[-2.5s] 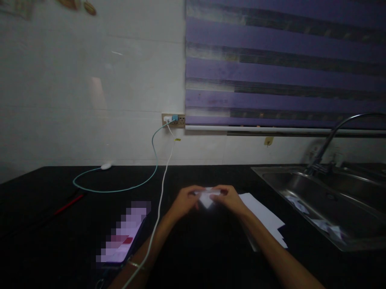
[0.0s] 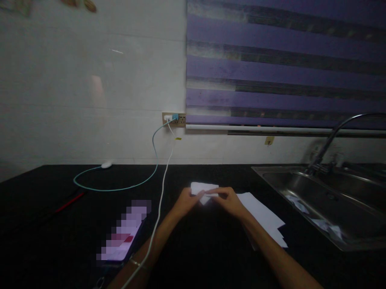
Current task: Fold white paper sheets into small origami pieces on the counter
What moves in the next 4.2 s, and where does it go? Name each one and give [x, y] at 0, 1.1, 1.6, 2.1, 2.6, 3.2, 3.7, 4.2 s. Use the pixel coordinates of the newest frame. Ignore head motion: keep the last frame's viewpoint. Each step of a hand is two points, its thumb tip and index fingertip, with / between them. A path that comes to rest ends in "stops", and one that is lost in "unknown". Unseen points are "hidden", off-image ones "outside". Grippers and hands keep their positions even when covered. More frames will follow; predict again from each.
small folded white origami paper: [204, 191] [205, 193] [204, 189] [204, 187] [206, 185] [205, 183] [203, 184] [202, 184]
left hand: [205, 191]/[203, 198] [201, 187]/[202, 202] [200, 187]/[202, 186] [200, 187]/[202, 188] [201, 186]/[201, 187] [201, 184]/[199, 189] [202, 185]/[201, 192] [202, 183]/[200, 193]
right hand: [212, 198]/[207, 191] [213, 193]/[212, 200] [213, 188]/[209, 187] [213, 186]/[211, 184] [213, 187]/[212, 188] [214, 186]/[213, 184] [211, 187]/[208, 192] [210, 188]/[206, 193]

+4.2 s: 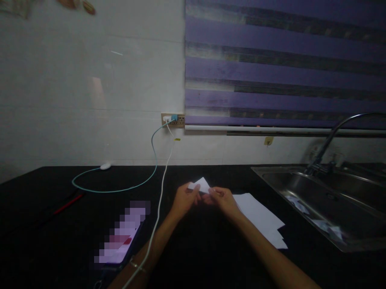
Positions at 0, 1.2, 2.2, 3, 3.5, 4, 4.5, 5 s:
left hand: [201, 185]/[199, 194] [194, 181]/[198, 199] [196, 193]/[195, 191] [201, 194]/[201, 196] [205, 194]/[204, 199] [199, 186]/[199, 196] stops
right hand: [209, 189]/[206, 194] [208, 189]/[205, 195] [205, 201]/[201, 199] [206, 202]/[207, 205] [208, 196]/[207, 204] [209, 192]/[208, 192] [207, 192]/[206, 191] [207, 192]/[207, 196]

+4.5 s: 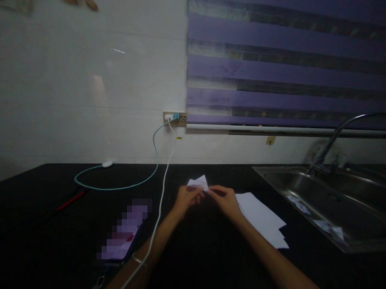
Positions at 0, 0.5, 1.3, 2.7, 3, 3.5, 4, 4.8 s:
small folded white origami paper: [200, 183] [203, 183] [201, 188] [206, 207] stops
left hand: [203, 186]/[203, 196] [204, 185]/[203, 196] [197, 180]/[199, 188] [211, 200]/[216, 202] [207, 195]/[212, 205] [206, 194]/[203, 203] stops
right hand: [209, 191]/[208, 190] [209, 191]/[208, 195] [203, 201]/[203, 205] [209, 196]/[209, 201] [210, 199]/[210, 201] [213, 189]/[212, 190] [208, 193]/[208, 191] [207, 194]/[208, 194]

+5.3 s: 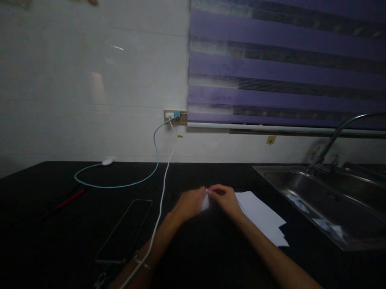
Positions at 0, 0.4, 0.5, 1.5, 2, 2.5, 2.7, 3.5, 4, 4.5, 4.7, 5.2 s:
small folded white origami paper: [205, 202] [204, 206] [204, 206] [210, 203] [206, 195] [207, 195] [205, 194] [206, 193] [207, 190] stops
left hand: [205, 195]/[205, 198] [206, 192]/[206, 199] [206, 191]/[206, 199] [209, 202]/[214, 196] [205, 190]/[204, 186] unknown
right hand: [208, 192]/[209, 191] [208, 193]/[207, 194] [209, 193]/[207, 193] [209, 190]/[208, 191] [213, 192]/[211, 186] [214, 192]/[208, 191] [216, 185]/[212, 183] [211, 189]/[210, 193] [214, 188]/[213, 182] [213, 190]/[211, 185] stops

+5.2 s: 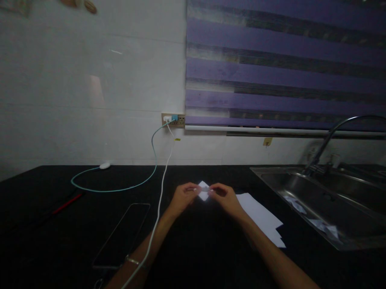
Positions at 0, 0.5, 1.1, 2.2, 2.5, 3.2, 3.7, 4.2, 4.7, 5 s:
left hand: [202, 190]/[200, 189] [202, 190]/[201, 188] [202, 191]/[203, 192] [203, 190]/[205, 198] [201, 190]/[201, 183] [201, 191]/[202, 188] [198, 192]/[200, 190] [204, 194]/[207, 201] [203, 191]/[206, 207] [199, 189]/[203, 210]
right hand: [209, 192]/[208, 190] [211, 190]/[210, 190] [210, 190]/[209, 190] [210, 190]/[206, 191] [212, 189]/[206, 189] [210, 191]/[207, 187] [211, 192]/[206, 189] [210, 195]/[205, 192] [206, 194]/[206, 202] [208, 194]/[208, 203]

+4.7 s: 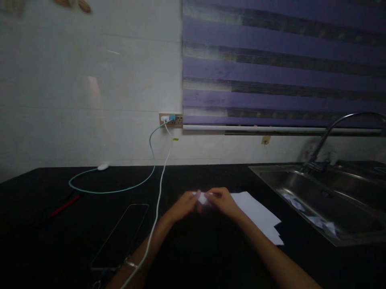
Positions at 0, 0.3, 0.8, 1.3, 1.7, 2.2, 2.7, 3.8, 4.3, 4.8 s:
small folded white origami paper: [202, 197] [202, 198] [205, 199] [202, 195] [200, 200] [200, 208] [200, 196] [204, 199] [203, 194] [199, 194]
left hand: [201, 191]/[205, 207] [198, 188]/[202, 210] [201, 192]/[200, 210] [197, 186]/[200, 201] [198, 189]/[203, 196] [201, 193]/[211, 200] [206, 195]/[206, 200] [205, 194]/[202, 187] [201, 187]/[208, 206] [205, 196]/[205, 204]
right hand: [205, 194]/[205, 201] [206, 193]/[206, 203] [203, 199]/[205, 205] [204, 194]/[203, 201] [202, 199]/[202, 200] [202, 204]/[203, 201] [201, 203]/[200, 202] [206, 196]/[208, 202] [206, 195]/[205, 199] [208, 191]/[202, 190]

